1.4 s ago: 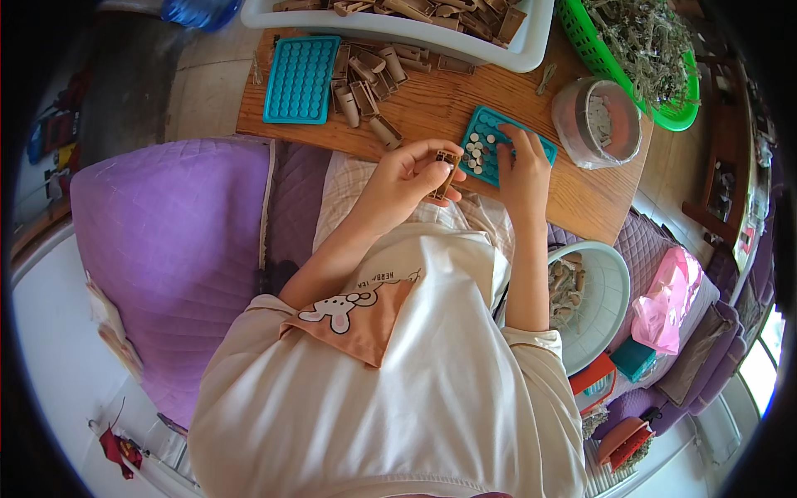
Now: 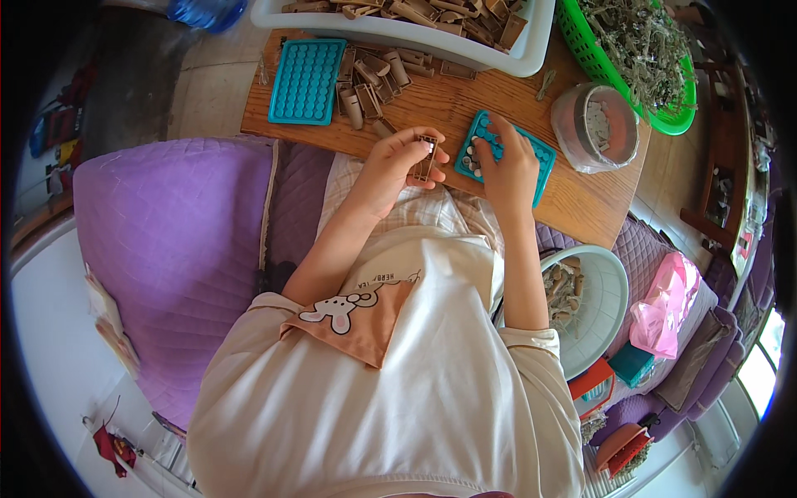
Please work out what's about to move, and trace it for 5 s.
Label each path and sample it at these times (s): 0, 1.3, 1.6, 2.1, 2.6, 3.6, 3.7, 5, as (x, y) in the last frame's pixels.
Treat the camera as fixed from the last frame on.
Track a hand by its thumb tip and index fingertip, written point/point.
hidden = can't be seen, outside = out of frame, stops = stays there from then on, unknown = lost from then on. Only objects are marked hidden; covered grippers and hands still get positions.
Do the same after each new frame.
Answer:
brown plastic battery housing half: (423, 159) (452, 175) (428, 178) (387, 134) (444, 139) (455, 182) (454, 183) (437, 157)
brown plastic cover half: (458, 68) (458, 68) (458, 68) (468, 101) (479, 146) (457, 169) (457, 169) (450, 157)
bundled wire string light: hidden hidden hidden hidden (455, 152) (474, 205) (474, 206) hidden
left hand: (424, 143)/(439, 140) (455, 182)/(466, 167) (427, 185)/(445, 176) (385, 128)/(393, 108) (443, 147)/(443, 106) (477, 197)/(477, 153) (475, 199)/(475, 154) (396, 127)/(443, 128)
right hand: (486, 140)/(493, 122) (467, 181)/(476, 170) (454, 160)/(454, 137) (456, 113)/(464, 105) (467, 171)/(489, 143) (451, 187)/(477, 175) (450, 187)/(475, 175) (430, 178)/(459, 190)

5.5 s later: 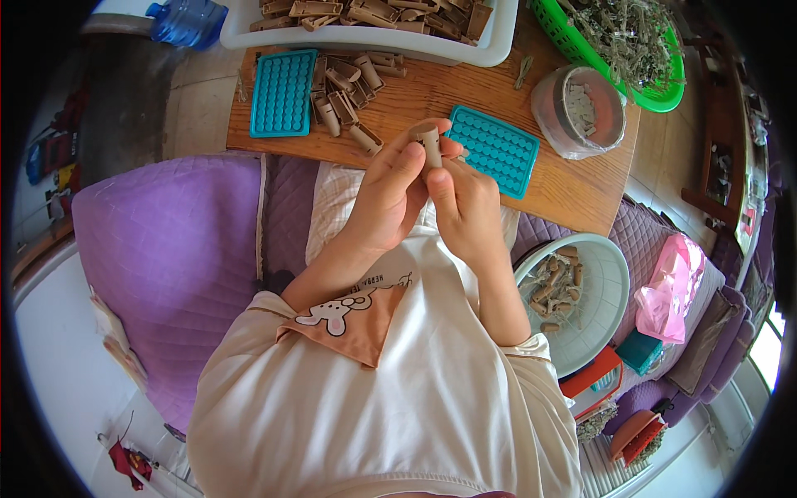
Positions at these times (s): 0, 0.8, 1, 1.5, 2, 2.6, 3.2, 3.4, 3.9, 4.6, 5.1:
brown plastic battery housing half: (425, 148) (419, 151) (424, 155) (432, 167) (438, 173) (443, 171) (469, 183) (470, 182) (471, 187) (463, 183) (473, 180)
brown plastic cover half: (431, 148) (419, 148) (425, 152) (431, 166) (439, 172) (443, 170) (467, 183) (469, 182) (471, 185) (467, 181) (481, 176)
small white plastic tab: hidden hidden hidden hidden (612, 103) (592, 106) (482, 160) (486, 160) (485, 169) hidden hidden
left hand: (410, 142)/(441, 125) (395, 132)/(434, 130) (401, 134)/(440, 133) (412, 144)/(447, 143) (419, 150)/(454, 153) (424, 149)/(462, 156) (448, 158)/(487, 169) (449, 157)/(490, 169) (454, 161)/(490, 172) (446, 156)/(476, 170) (475, 188)/(485, 170)
right hand: (432, 169)/(436, 184) (584, 107)/(578, 102) (593, 107)/(591, 99) (608, 112)/(605, 107) (610, 108)/(610, 94) (601, 110)/(594, 100) (501, 163)/(507, 150) (503, 164)/(510, 157) (499, 169)/(507, 163) (489, 167)/(494, 166) (514, 160)/(509, 162)

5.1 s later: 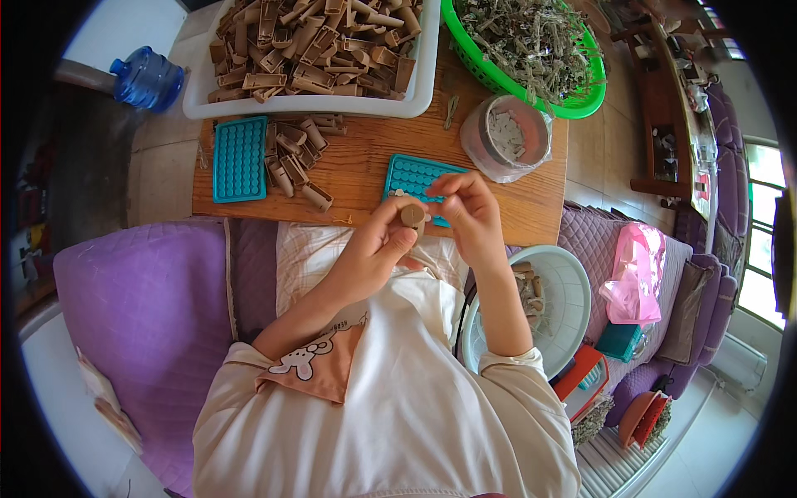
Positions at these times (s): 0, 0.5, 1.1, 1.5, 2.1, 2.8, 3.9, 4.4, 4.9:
brown plastic battery housing half: (412, 219) (432, 246) (447, 235) (451, 243) (494, 222) hidden hidden hidden hidden
brown plastic cover half: (413, 214) (433, 242) (447, 231) (451, 239) (496, 218) hidden hidden hidden hidden
bundled wire string light: hidden (402, 199) (428, 172) (449, 179) (516, 174) hidden hidden hidden hidden
left hand: (414, 225)/(422, 208) (437, 267)/(452, 264) (473, 263)/(468, 214) (463, 256)/(465, 224) (504, 270)/(490, 198) (345, 203)/(340, 184) (332, 62)/(327, 48) (457, 131)/(458, 128) (440, 109)/(441, 103)
right hand: (447, 194)/(443, 198) (463, 233)/(426, 236) (440, 240)/(429, 221) (435, 248)/(433, 233) (524, 234)/(487, 197) (539, 299)/(542, 301) outside outside outside

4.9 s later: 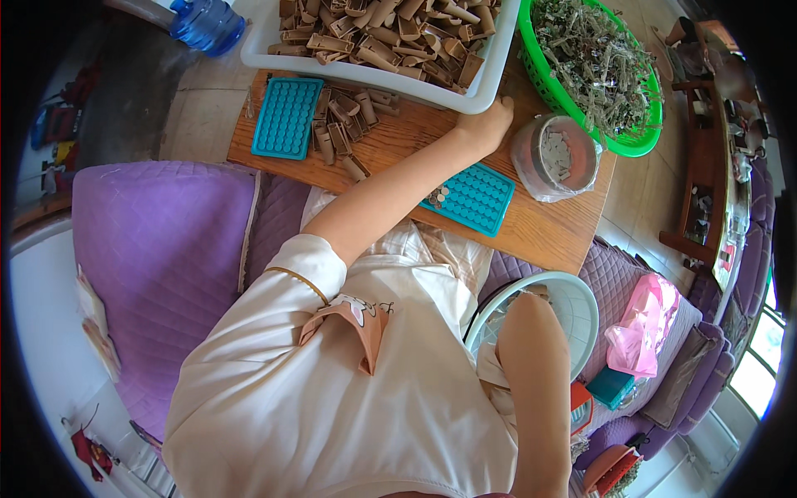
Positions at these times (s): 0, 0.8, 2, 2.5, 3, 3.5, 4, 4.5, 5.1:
brown plastic battery housing half: hidden hidden (412, 179) (408, 187) (403, 196) (392, 197) (401, 177) (435, 181) (418, 171)
bundled wire string light: hidden (509, 131) (463, 197) (475, 213) (453, 206) (452, 212) (460, 212) (453, 205) (442, 211)
left hand: (484, 110)/(485, 105) (504, 152)/(495, 148) (440, 203)/(432, 194) (449, 235)/(448, 225) (438, 217)/(450, 185) (433, 214)/(441, 185) (415, 183)/(415, 132) (440, 205)/(444, 156) (415, 166)/(430, 141)
right hand: outside (528, 195)/(519, 179) (449, 220)/(453, 216) (476, 201)/(482, 178) (455, 206)/(461, 194) (445, 209)/(455, 197) (449, 208)/(465, 198) (448, 201)/(459, 194) (430, 207)/(441, 194)

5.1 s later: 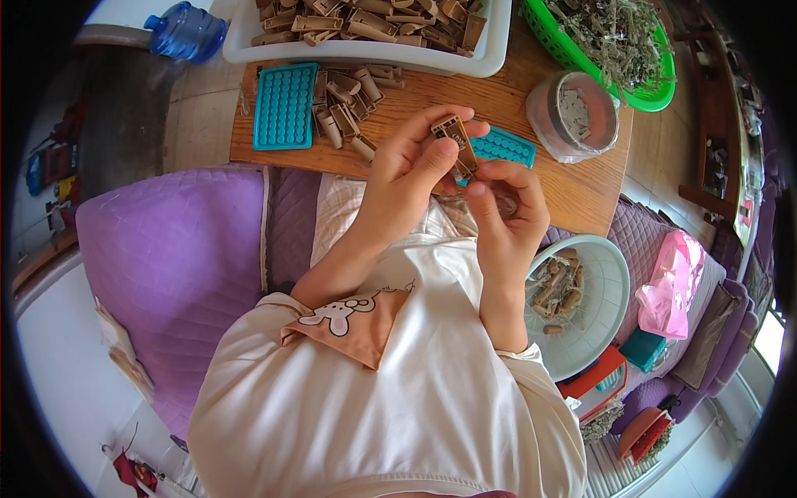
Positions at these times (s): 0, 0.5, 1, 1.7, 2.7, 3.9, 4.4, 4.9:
brown plastic battery housing half: (455, 147) (448, 145) (445, 143) (443, 161) (422, 177) (402, 175) (409, 181) (418, 188)
bundled wire string light: (479, 189) (491, 188) (491, 182) (455, 197) hidden hidden hidden hidden
left hand: (453, 141)/(464, 112) (436, 133)/(450, 107) (425, 125)/(451, 112) (446, 163)/(451, 139) (424, 165)/(436, 151) (404, 165)/(419, 153) (410, 169)/(425, 156) (421, 188)/(435, 173)
right hand: (468, 186)/(480, 172) (490, 181)/(500, 156) (472, 183)/(483, 151) (461, 170)/(465, 142) (446, 173)/(450, 158) (458, 156)/(461, 139) (450, 162)/(453, 152) (436, 189)/(439, 183)

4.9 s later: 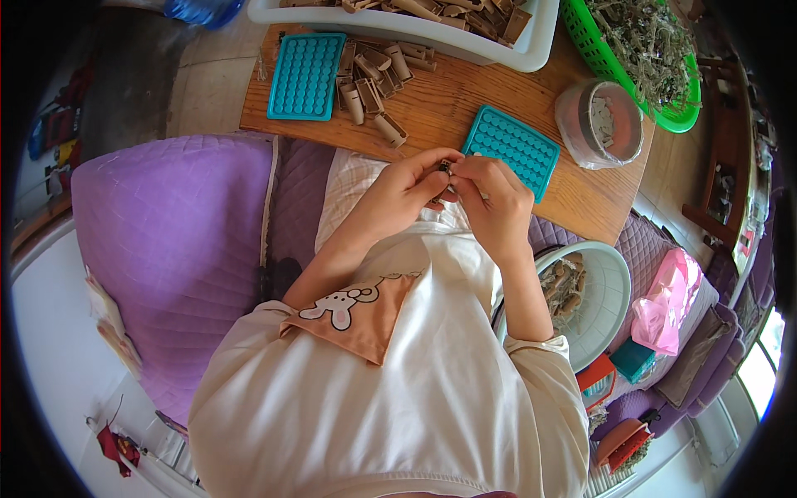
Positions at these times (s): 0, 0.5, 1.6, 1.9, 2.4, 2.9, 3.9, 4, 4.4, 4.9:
brown plastic battery housing half: (443, 174) (428, 211) (414, 158) (417, 138) (443, 136) (477, 155) (507, 174) (512, 186) (494, 166) (474, 156)
brown plastic cover half: (390, 129) (390, 129) (441, 92) (467, 100) (491, 144) (514, 172) (509, 161) (518, 179) (501, 158) (481, 153)
left hand: (448, 175)/(462, 161) (426, 215)/(447, 206) (413, 149)/(424, 131) (404, 130)/(415, 109) (421, 128)/(434, 95) (468, 163)/(473, 121) (511, 186)/(514, 148) (513, 188)/(518, 162) (495, 170)/(512, 159) (482, 155)/(502, 148)
right hand: (464, 178)/(469, 171) (441, 200)/(431, 155) (451, 94)/(453, 81) (472, 112)/(471, 95) (496, 164)/(500, 140) (518, 196)/(520, 163) (495, 187)/(504, 175) (474, 188)/(482, 181) (461, 179)/(473, 162) (469, 182)/(478, 160)

